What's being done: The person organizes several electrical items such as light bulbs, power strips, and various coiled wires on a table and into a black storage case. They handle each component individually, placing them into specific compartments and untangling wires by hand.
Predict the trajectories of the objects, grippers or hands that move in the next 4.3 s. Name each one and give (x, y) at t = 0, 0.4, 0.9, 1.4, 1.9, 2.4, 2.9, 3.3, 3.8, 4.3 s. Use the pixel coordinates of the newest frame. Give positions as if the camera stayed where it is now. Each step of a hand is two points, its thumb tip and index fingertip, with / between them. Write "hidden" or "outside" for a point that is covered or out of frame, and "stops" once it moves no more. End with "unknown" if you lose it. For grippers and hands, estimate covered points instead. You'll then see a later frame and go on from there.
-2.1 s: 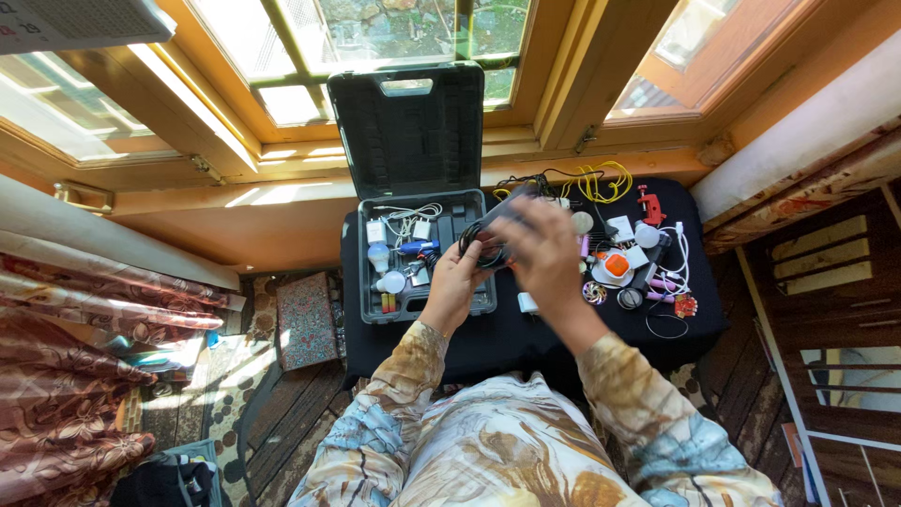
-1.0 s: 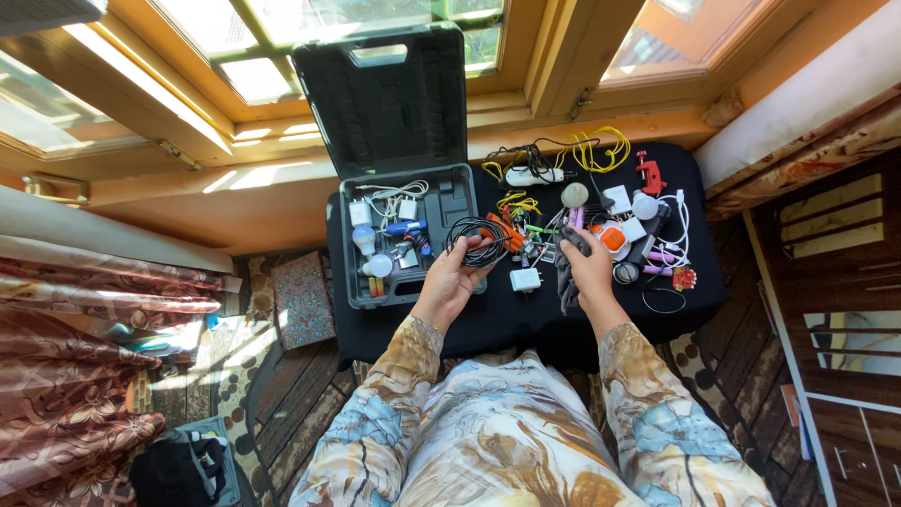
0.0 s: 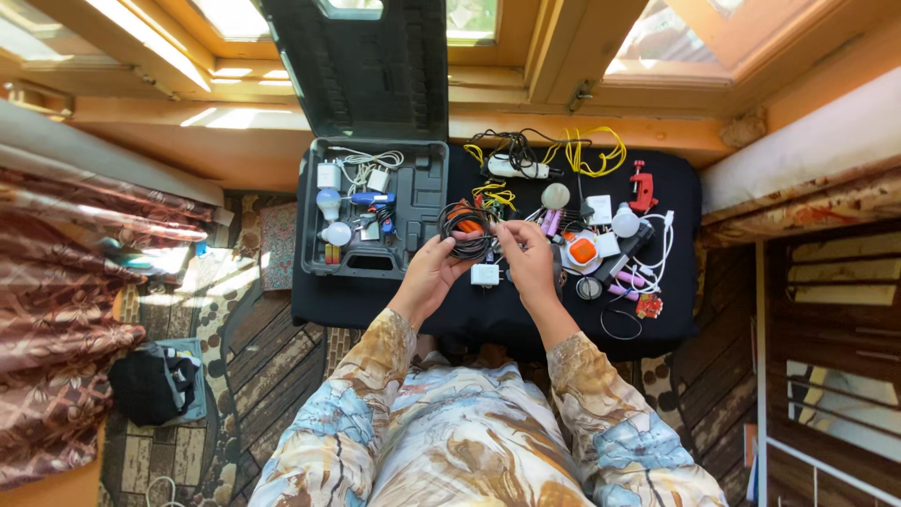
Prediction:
coiled black cable: (466, 230) (465, 231) (454, 231) (388, 221) (336, 205) (329, 193) (331, 210) (323, 202) (311, 208) (325, 216)
left hand: (449, 238)/(466, 234) (446, 234)/(463, 233) (435, 232)/(451, 232) (382, 219)/(400, 219) (332, 206)/(345, 195) (344, 209)/(350, 192) (331, 210)/(346, 203) (328, 197)/(337, 194) (323, 194)/(336, 202) (330, 200)/(337, 200)
right hand: (500, 231)/(496, 227) (503, 261)/(504, 228) (506, 261)/(505, 249) (423, 253)/(423, 219) (365, 227)/(367, 217) (347, 203)/(342, 193) (368, 215)/(351, 202) (371, 238)/(365, 228) (341, 253)/(330, 239) (354, 241)/(352, 229)

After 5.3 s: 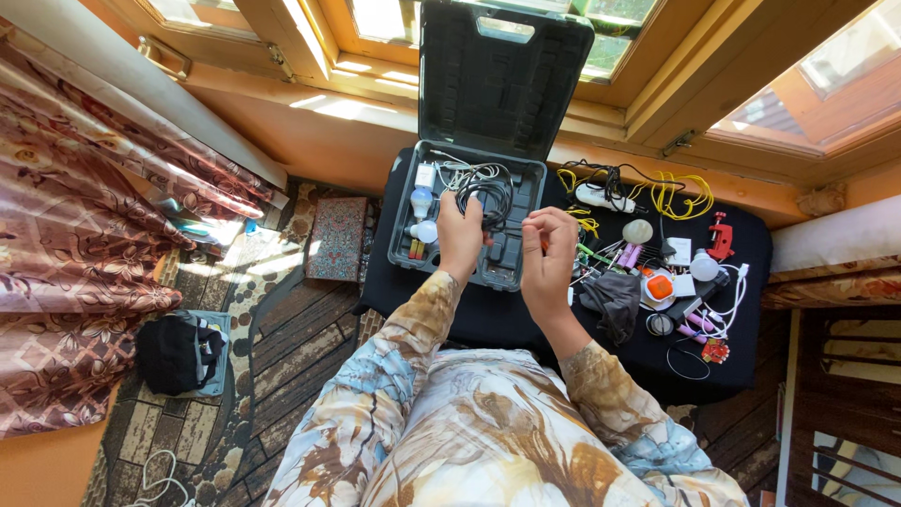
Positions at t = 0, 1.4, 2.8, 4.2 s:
coiled black cable: (483, 206) (500, 191) (512, 201) (512, 201)
dark gray cloth: (612, 300) (612, 300) (627, 305) (667, 327)
left hand: (474, 197)/(475, 199) (462, 216)/(462, 213) (599, 306)/(594, 301) (637, 288)/(630, 276)
right hand: (527, 228)/(529, 224) (506, 196)/(509, 191) (629, 305)/(644, 299) (680, 305)/(675, 301)

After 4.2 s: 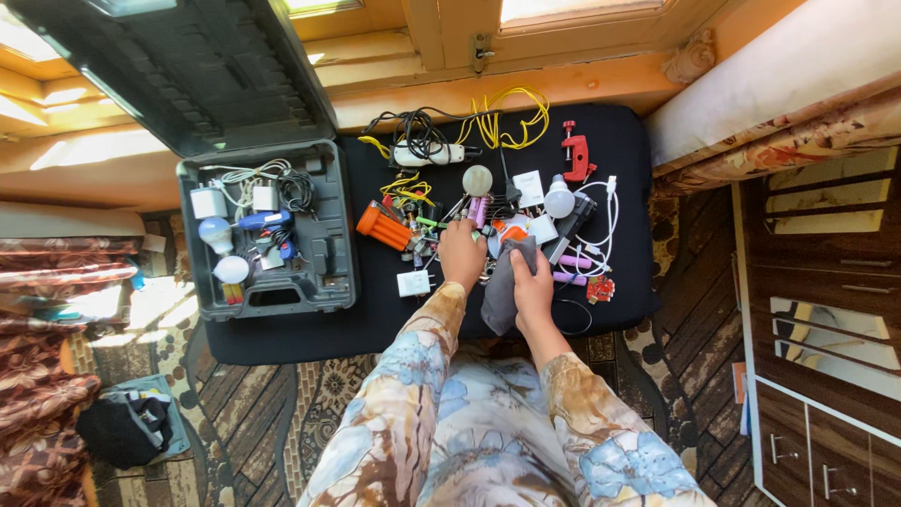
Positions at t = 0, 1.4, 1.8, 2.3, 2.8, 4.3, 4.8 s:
dark gray cloth: (504, 284) (465, 280) (435, 276) (438, 322) (385, 303) (371, 346) (366, 340)
purple cylindrical battery: (473, 210) (461, 220) (432, 239) (424, 221) (404, 236) (362, 265) (366, 271)
left hand: (482, 238)/(473, 226) (440, 237)/(455, 231) (413, 247)/(432, 246) (402, 236)/(417, 243) (383, 259)/(404, 244) (347, 277)/(352, 264) (332, 285)/(353, 268)
right hand: (516, 252)/(518, 244) (455, 272)/(464, 236) (436, 278)/(437, 248) (441, 289)/(469, 260) (386, 302)/(387, 266) (378, 333)/(376, 306) (374, 334)/(374, 304)

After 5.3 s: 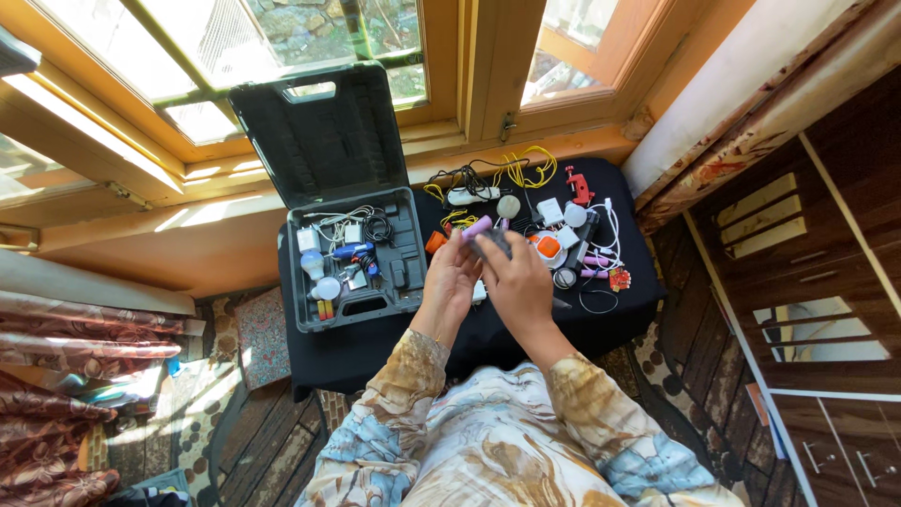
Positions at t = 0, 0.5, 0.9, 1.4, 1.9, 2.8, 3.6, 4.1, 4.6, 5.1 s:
dark gray cloth: (491, 245) (504, 224) (518, 223) (546, 214) (547, 218) (526, 234) (515, 248) (450, 300) (404, 306) (432, 305)
purple cylindrical battery: (476, 228) (487, 211) (491, 224) (510, 223) (508, 220) (481, 226) (472, 261) (413, 301) (360, 299) (379, 290)
left hand: (455, 233)/(464, 235) (470, 228)/(480, 234) (474, 228)/(489, 241) (497, 226)/(513, 250) (507, 223)/(514, 215) (494, 232)/(491, 223) (474, 266)/(474, 245) (417, 306)/(412, 300) (363, 292)/(358, 293) (376, 282)/(381, 282)
right hand: (483, 258)/(479, 235) (500, 245)/(490, 217) (520, 241)/(505, 221) (541, 233)/(533, 209) (540, 231)/(537, 207) (523, 249)/(516, 226) (510, 252)/(509, 232) (441, 296)/(436, 282) (393, 297)/(392, 285) (421, 289)/(426, 277)

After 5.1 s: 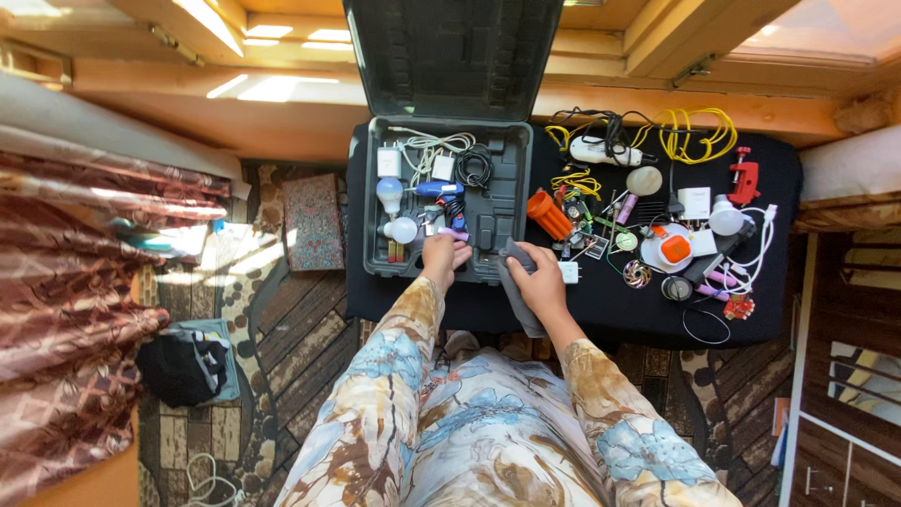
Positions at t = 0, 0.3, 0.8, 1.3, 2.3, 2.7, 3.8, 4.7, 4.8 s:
dark gray cloth: (518, 282) (559, 287) (635, 285) (663, 270) (735, 246) (748, 263) (767, 272) (698, 293) (706, 282)
purple cylindrical battery: (626, 208) (626, 208) (626, 208) (634, 193) (668, 201) (662, 232) (659, 228) (627, 253) (628, 248)
left hand: (452, 227)/(456, 226) (518, 238)/(522, 239) (620, 233)/(619, 221) (631, 206)/(619, 202) (651, 225)/(648, 221) (653, 247)/(659, 210) (661, 229)/(653, 219) (621, 243)/(641, 221) (624, 245)/(639, 218)
right hand: (511, 261)/(518, 246) (557, 263)/(569, 249) (651, 256)/(654, 252) (682, 246)/(682, 241) (706, 260)/(715, 231) (728, 270)/(734, 245) (749, 287)/(757, 259) (693, 301)/(692, 272) (694, 300)/(696, 270)

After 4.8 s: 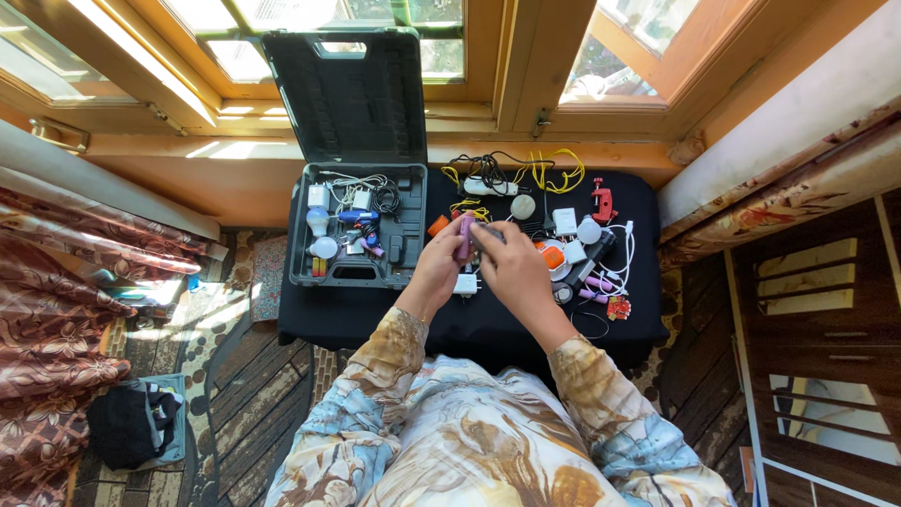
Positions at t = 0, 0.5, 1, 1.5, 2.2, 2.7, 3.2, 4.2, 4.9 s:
dark gray cloth: (486, 238) (474, 233) (429, 232) (393, 225) (407, 285) (415, 298) (481, 332) (452, 237) (417, 224)
purple cylindrical battery: (463, 237) (436, 225) (422, 219) (400, 220) (382, 255) (372, 251) (380, 238) stops
white plug-in charger: (466, 284) (466, 284) (466, 284) (466, 284) (466, 284) (466, 284) (466, 284) (459, 224) (415, 214)
left hand: (459, 234)/(470, 213) (434, 226)/(427, 220) (416, 221)/(405, 233) (389, 219)/(401, 216) (380, 260)/(389, 245) (382, 244)/(378, 238) (440, 279)/(444, 265) (444, 219)/(469, 221) (408, 210)/(409, 184)
right hand: (483, 255)/(474, 227) (473, 246)/(467, 218) (422, 254)/(413, 221) (394, 244)/(378, 215) (403, 264)/(406, 247) (416, 276)/(422, 263) (490, 311)/(497, 305) (460, 257)/(454, 237) (414, 246)/(407, 222)

